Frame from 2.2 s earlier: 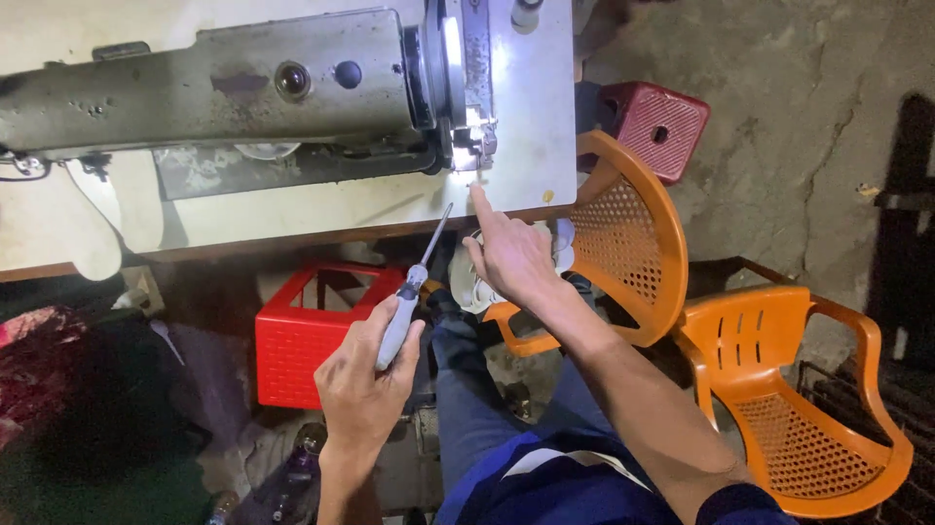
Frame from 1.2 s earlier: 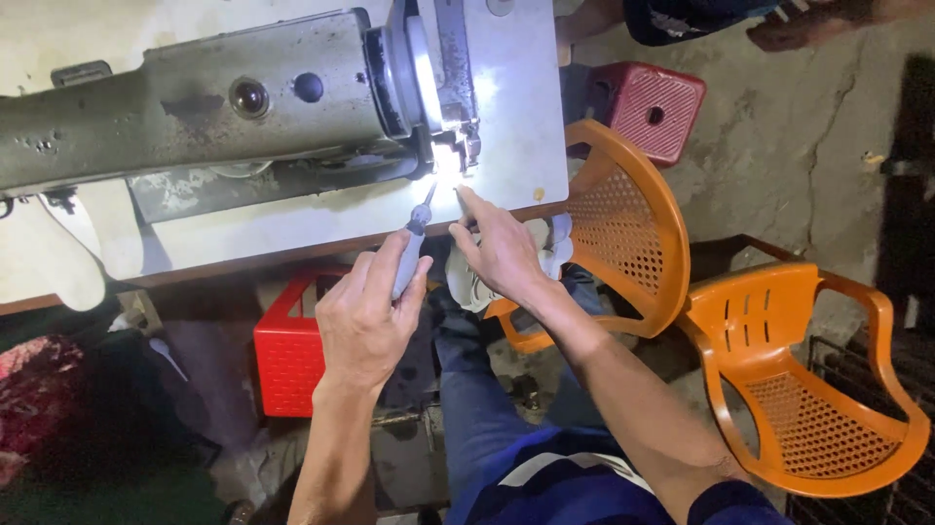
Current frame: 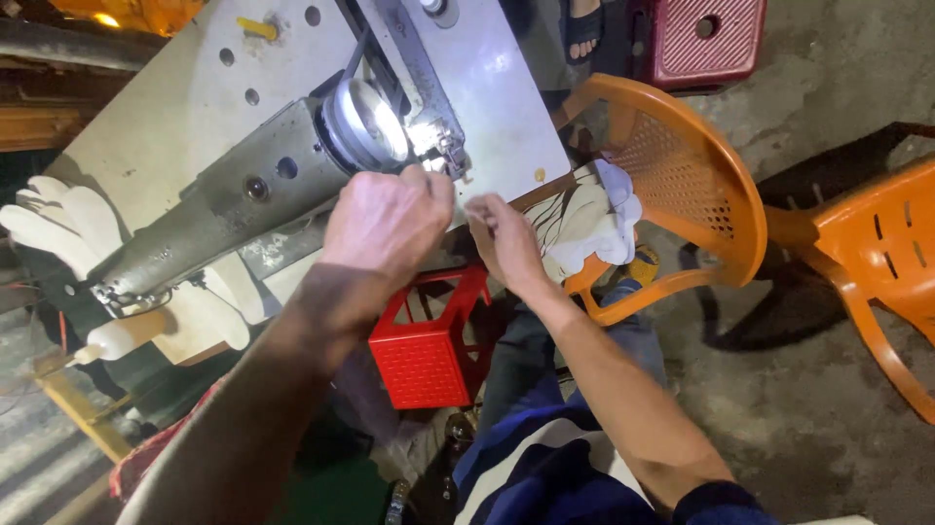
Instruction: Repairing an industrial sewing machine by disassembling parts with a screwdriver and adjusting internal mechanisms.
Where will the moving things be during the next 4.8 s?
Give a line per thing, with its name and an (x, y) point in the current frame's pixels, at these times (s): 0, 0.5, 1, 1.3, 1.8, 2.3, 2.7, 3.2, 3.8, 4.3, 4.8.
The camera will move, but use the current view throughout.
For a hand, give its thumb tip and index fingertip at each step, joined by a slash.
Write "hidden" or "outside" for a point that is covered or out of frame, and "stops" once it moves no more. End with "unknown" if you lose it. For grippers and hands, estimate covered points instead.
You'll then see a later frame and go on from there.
gray-handled screwdriver: (434, 166) (409, 189) (390, 209) (396, 201) (394, 196) (400, 180) (402, 176) (406, 172) (408, 178) (405, 180) (416, 183)
left hand: (420, 214)/(421, 199) (426, 209)/(395, 212) (396, 240)/(382, 198) (386, 236)/(380, 204) (398, 226)/(385, 193) (402, 197)/(371, 174) (407, 194)/(370, 183) (407, 191)/(381, 171) (407, 207)/(382, 191) (384, 213)/(388, 173) (412, 189)/(398, 211)
right hand: (472, 218)/(468, 205) (476, 232)/(470, 227) (407, 193)/(389, 207) (407, 186)/(390, 196) (416, 185)/(393, 195) (467, 193)/(474, 175) (462, 168)/(469, 159) (462, 166)/(472, 163) (464, 162)/(478, 171) stops

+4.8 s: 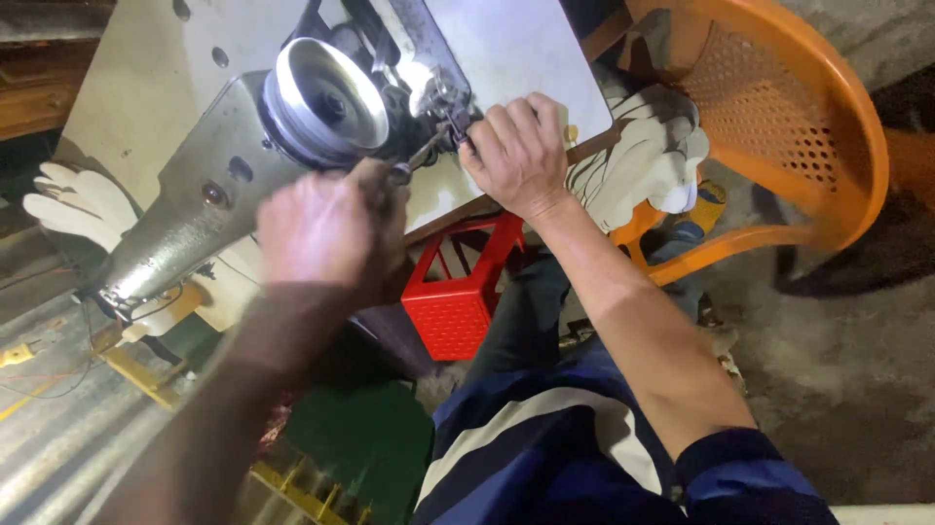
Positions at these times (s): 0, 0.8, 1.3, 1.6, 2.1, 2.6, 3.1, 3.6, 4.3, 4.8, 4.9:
gray-handled screwdriver: (400, 172) (431, 265) (420, 239) (421, 225) (411, 196) (410, 171) (404, 152) (389, 168) (377, 175) (383, 164) (377, 166)
left hand: (395, 183)/(383, 209) (435, 289)/(424, 264) (422, 271)/(414, 245) (414, 259)/(409, 232) (415, 247)/(408, 209) (385, 221)/(408, 186) (395, 212)/(395, 170) (397, 210)/(375, 177) (367, 186)/(367, 203) (384, 189)/(383, 159) (388, 193)/(373, 166)
right hand: (468, 126)/(485, 138) (464, 162)/(446, 130) (475, 187)/(470, 174) (446, 174)/(440, 175) (439, 161)/(430, 163) (434, 146)/(428, 159) (428, 132)/(401, 151) (426, 134)/(401, 144) (408, 135)/(393, 149) stops

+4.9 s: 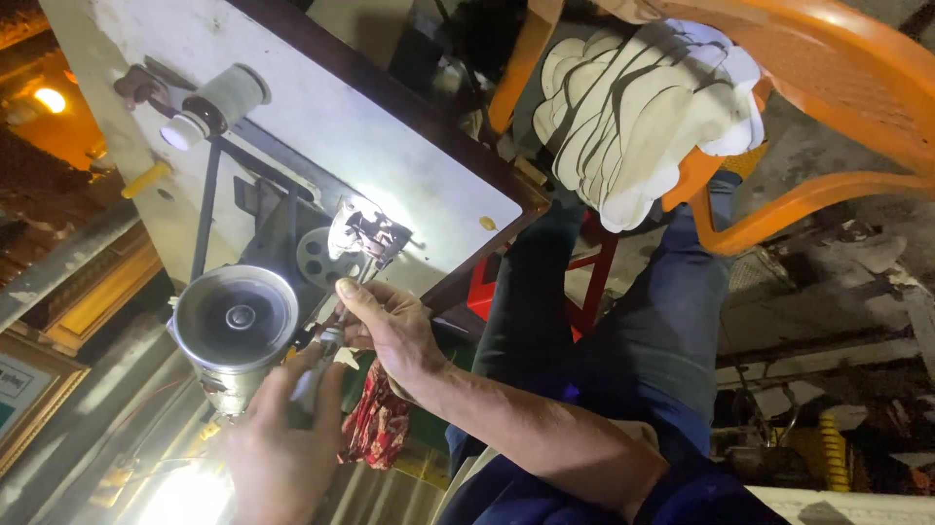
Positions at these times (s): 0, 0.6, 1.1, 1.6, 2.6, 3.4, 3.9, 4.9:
gray-handled screwdriver: (327, 343) (328, 353) (323, 351) (317, 343) (331, 349) (360, 367) (367, 364) (353, 380)
left hand: (339, 373)/(321, 350) (344, 415)/(306, 379) (299, 380)/(312, 389) (301, 371)/(309, 362) (329, 381)/(315, 347) (396, 390)/(348, 393) (402, 397)/(358, 389) (388, 406)/(347, 401)
right hand: (350, 291)/(341, 306) (346, 292)/(351, 307) (342, 291)/(348, 311) (344, 284)/(340, 298) (387, 308)/(386, 296) (403, 255)/(360, 219) (409, 265)/(394, 217) (419, 268)/(400, 242)

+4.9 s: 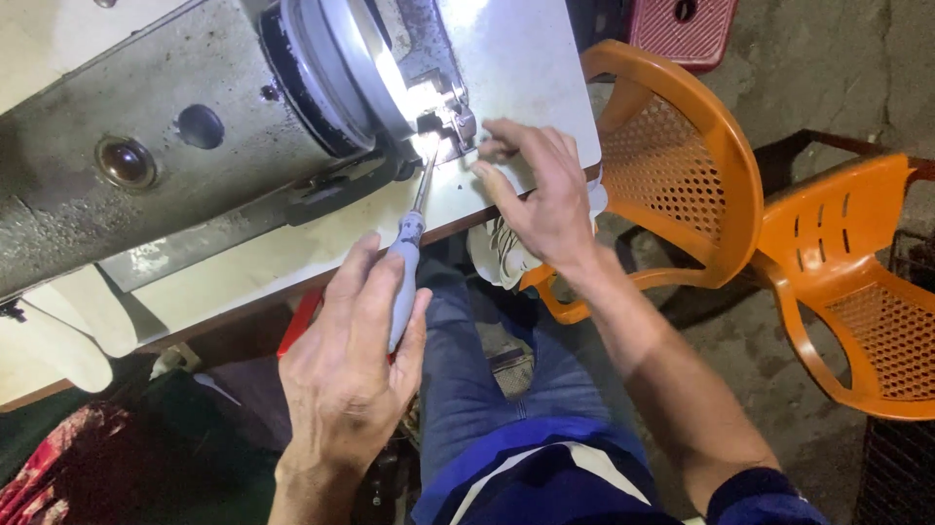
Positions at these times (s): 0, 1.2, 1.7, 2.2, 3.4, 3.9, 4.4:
gray-handled screwdriver: (409, 236) (435, 283) (450, 270) (479, 284) (428, 330) (405, 328) (399, 303)
left hand: (430, 292)/(391, 261) (448, 321)/(421, 290) (469, 304)/(442, 271) (495, 312)/(467, 284) (443, 357)/(424, 334) (420, 361)/(395, 335) (405, 342)/(379, 317)
right hand: (474, 170)/(483, 129) (463, 160)/(470, 155) (468, 158)/(464, 154) (472, 157)/(467, 157) (466, 209)/(463, 198) (447, 200)/(447, 159) (471, 207)/(458, 181)

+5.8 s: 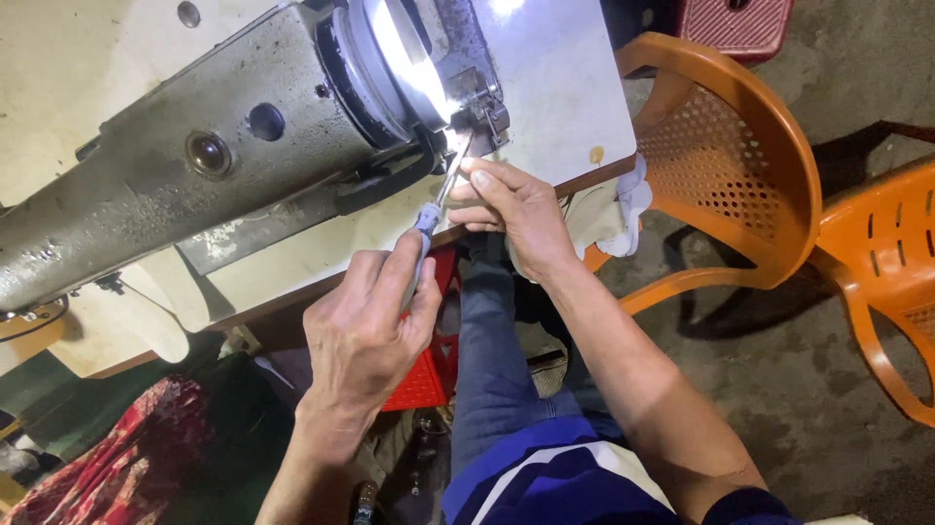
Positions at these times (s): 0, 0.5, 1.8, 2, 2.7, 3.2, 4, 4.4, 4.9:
gray-handled screwdriver: (425, 223) (429, 215) (454, 163) (473, 148) (461, 172) (448, 166) (461, 171) (454, 168) (433, 190)
left hand: (427, 259)/(418, 231) (432, 248)/(421, 220) (425, 208)/(424, 183) (441, 203)/(434, 191) (447, 234)/(446, 183) (426, 220)/(431, 182) (465, 209)/(445, 167) (452, 190)/(413, 200) (465, 199)/(415, 145)
right hand: (474, 177)/(461, 162) (480, 181)/(468, 164) (498, 156)/(507, 160) (495, 152)/(506, 153) (480, 152)/(481, 145) (482, 139)/(502, 154) (476, 137)/(504, 129) (474, 134)/(506, 138) (473, 134)/(500, 149)

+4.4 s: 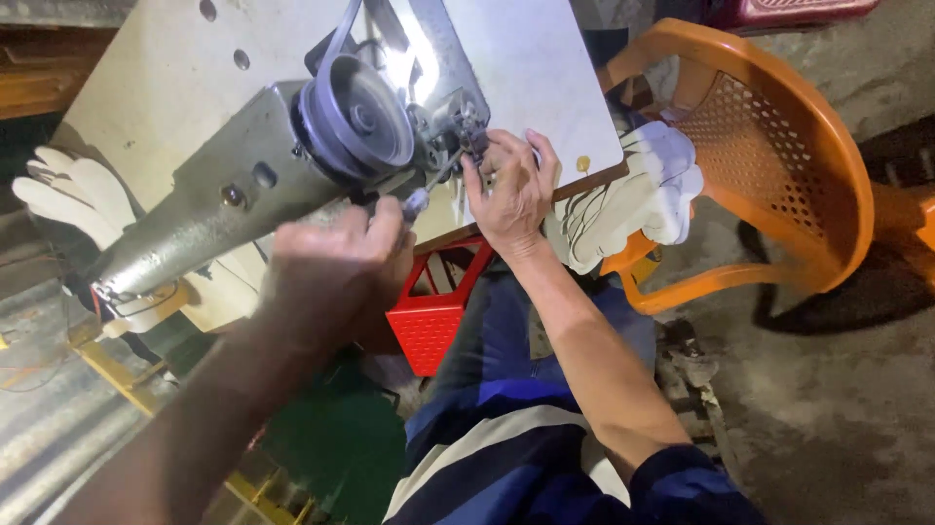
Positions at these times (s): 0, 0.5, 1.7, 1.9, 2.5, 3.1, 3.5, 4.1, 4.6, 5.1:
gray-handled screwdriver: (415, 203) (389, 226) (400, 211) (395, 197) (416, 192) (400, 207) (408, 210) (420, 214) (421, 236) (415, 255)
left hand: (411, 222)/(381, 231) (414, 234)/(374, 189) (409, 255)/(403, 226) (422, 233)/(397, 221) (453, 193)/(371, 171) (423, 222)/(373, 207) (467, 189)/(381, 165) (439, 216)/(379, 171) (439, 224)/(380, 212) (434, 295)/(407, 265)
right hand: (463, 154)/(490, 157) (463, 153)/(484, 167) (502, 166)/(506, 146) (505, 170)/(506, 146) (500, 169)/(496, 149) (480, 171)/(488, 156) (486, 151)/(478, 102) (485, 167)/(435, 96) (485, 165)/(438, 101) (490, 180)/(478, 88)

